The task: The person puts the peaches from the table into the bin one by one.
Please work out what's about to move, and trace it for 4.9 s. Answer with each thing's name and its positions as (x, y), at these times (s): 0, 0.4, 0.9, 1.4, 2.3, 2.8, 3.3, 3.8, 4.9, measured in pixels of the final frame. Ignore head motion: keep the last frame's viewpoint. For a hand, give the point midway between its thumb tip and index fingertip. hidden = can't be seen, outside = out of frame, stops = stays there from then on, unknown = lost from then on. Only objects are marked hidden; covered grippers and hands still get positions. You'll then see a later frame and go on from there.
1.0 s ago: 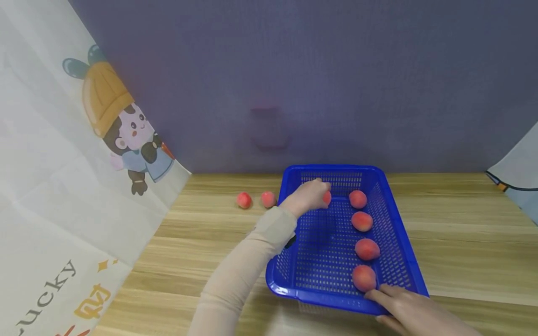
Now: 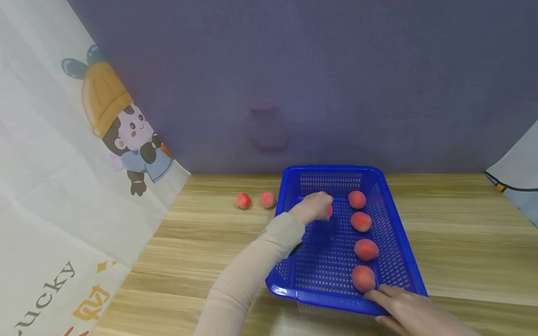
pale pink peach: (325, 210) (324, 214) (322, 218) (322, 218) stops
left hand: (330, 216) (330, 218) (328, 220) (329, 222) (332, 219) (340, 212) (340, 203) (318, 189) (266, 187)

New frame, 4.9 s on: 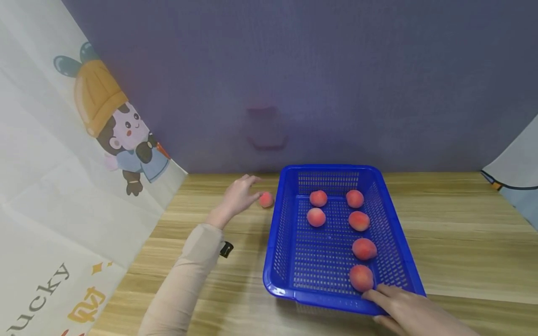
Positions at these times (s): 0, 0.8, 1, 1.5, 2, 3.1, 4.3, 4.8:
deep red peach: (241, 200) (241, 200) (241, 200) (242, 200) (241, 200) (243, 201) (254, 195) (262, 193)
left hand: (264, 187) (251, 193) (251, 195) (251, 198) (250, 201) (250, 202) (261, 198) (269, 198)

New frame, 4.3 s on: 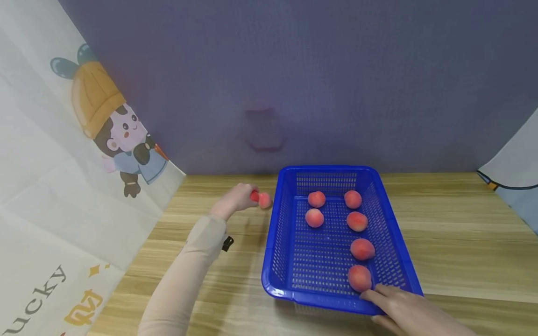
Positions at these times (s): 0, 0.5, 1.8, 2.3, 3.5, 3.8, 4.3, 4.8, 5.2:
deep red peach: (252, 196) (260, 194) (308, 201) (322, 214) (328, 234) (327, 236) (325, 240) stops
left hand: (260, 199) (267, 199) (317, 206) (331, 219) (338, 242) (335, 244) (334, 246) (328, 249) (326, 248)

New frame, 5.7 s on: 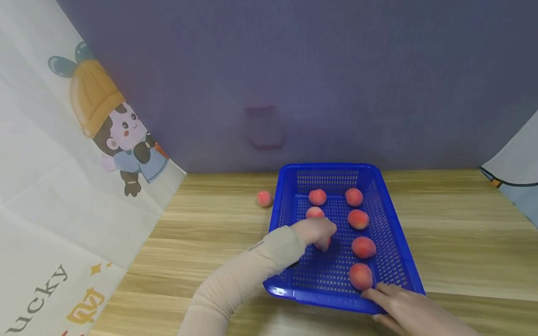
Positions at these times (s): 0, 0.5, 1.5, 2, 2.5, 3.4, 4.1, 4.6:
left hand: (328, 246) (325, 247) (325, 247) (332, 237) (324, 216) (281, 178) (270, 192) (273, 194)

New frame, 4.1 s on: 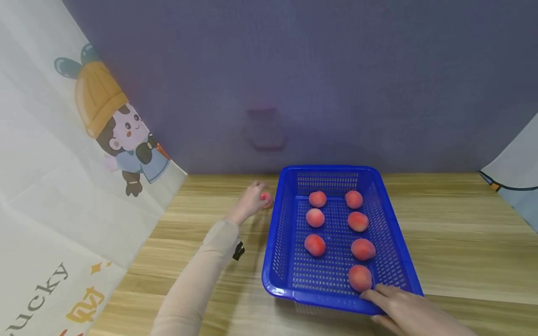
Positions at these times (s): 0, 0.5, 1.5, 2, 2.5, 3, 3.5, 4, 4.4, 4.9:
pink-orange peach: (265, 200) (265, 199) (266, 200) (265, 200) (263, 193) (266, 184) (283, 185) (300, 195) (314, 210) (324, 232)
left hand: (270, 193) (273, 196) (273, 199) (272, 199) (269, 192) (272, 183) (288, 184) (307, 197) (321, 212) (330, 235)

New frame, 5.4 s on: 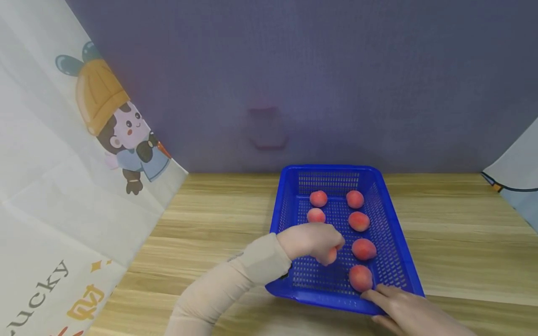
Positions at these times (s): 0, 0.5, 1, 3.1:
pink-orange peach: (327, 254) (328, 267) (324, 275) (318, 281)
left hand: (332, 257) (330, 272) (328, 279) (331, 285)

